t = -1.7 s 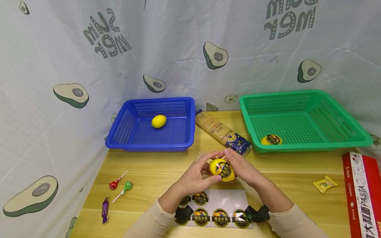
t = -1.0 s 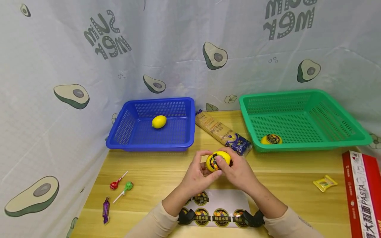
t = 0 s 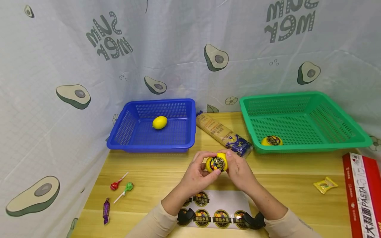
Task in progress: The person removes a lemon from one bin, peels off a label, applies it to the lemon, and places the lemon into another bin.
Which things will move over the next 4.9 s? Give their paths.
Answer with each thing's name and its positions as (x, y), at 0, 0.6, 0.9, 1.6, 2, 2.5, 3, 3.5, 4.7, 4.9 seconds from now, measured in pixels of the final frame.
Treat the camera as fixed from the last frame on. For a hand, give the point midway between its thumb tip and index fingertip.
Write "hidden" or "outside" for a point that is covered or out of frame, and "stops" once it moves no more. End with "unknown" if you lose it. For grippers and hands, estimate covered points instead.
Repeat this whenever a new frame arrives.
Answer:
yellow lemon with a round label: (217, 163) (217, 164) (217, 166) (221, 155) (252, 130) (262, 123) (263, 126) (288, 117) stops
left hand: (226, 164) (226, 168) (226, 169) (231, 155) (261, 130) (271, 124) (271, 125) (256, 138) (166, 122) (166, 117)
right hand: (230, 155) (272, 157) (302, 148) (311, 143) (311, 143) (311, 144) (311, 144) (311, 143) (194, 138) (192, 136)

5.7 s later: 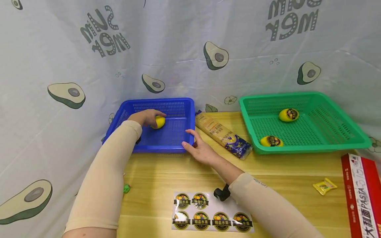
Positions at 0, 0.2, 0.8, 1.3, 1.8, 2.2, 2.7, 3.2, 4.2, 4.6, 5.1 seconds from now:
yellow lemon: (158, 122) (159, 122) (155, 118) (151, 122) (173, 172) (197, 175) (217, 162) (222, 164) stops
left hand: (167, 122) (167, 123) (164, 119) (161, 122) (184, 169) (209, 173) (228, 159) (221, 157) (202, 204) stops
right hand: (191, 137) (190, 137) (191, 137) (190, 137) (191, 136) (212, 137) (243, 165) (234, 177) (208, 196) (209, 199) (213, 198)

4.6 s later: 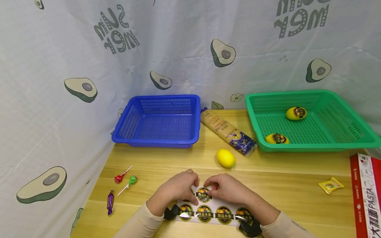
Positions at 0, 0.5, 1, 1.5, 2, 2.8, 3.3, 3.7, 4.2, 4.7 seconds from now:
round black and gold sticker: (204, 194) (204, 195) (204, 187) (203, 181) (206, 183) (219, 158) stops
left hand: (204, 198) (206, 199) (205, 187) (206, 181) (211, 178) (221, 167) (226, 162) stops
right hand: (212, 193) (215, 192) (216, 186) (215, 184) (214, 180) (229, 156) (233, 151) stops

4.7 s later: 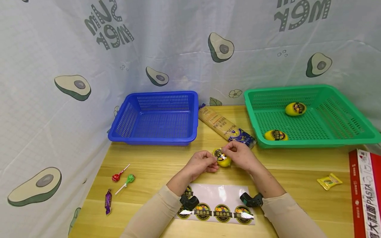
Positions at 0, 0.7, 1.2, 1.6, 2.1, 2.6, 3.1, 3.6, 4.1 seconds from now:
yellow lemon: (223, 158) (222, 148) (222, 149) (220, 151) (217, 151) (218, 151) (214, 152) (210, 155) (215, 157)
round black and gold sticker: (220, 155) (223, 149) (222, 151) (222, 152) (217, 151) (216, 151) (216, 152) (213, 159) (216, 157)
left hand: (224, 161) (227, 150) (227, 153) (226, 154) (228, 153) (227, 153) (225, 149) (220, 151) (218, 149)
right hand: (231, 151) (230, 142) (227, 145) (230, 143) (228, 144) (225, 146) (226, 143) (224, 147) (225, 147)

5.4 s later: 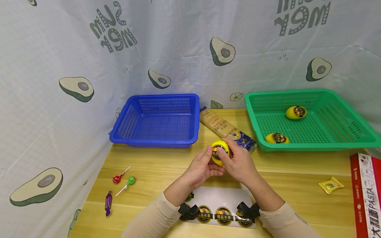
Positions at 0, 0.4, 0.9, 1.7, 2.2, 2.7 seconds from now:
yellow lemon: (220, 153) (219, 153) (219, 154) (223, 158) (251, 130) (269, 123)
round black and gold sticker: (218, 153) (219, 153) (222, 154) (226, 157) (256, 130) (275, 123)
left hand: (225, 151) (225, 151) (225, 149) (228, 154) (259, 129) (279, 122)
right hand: (225, 146) (231, 143) (236, 145) (325, 142) stops

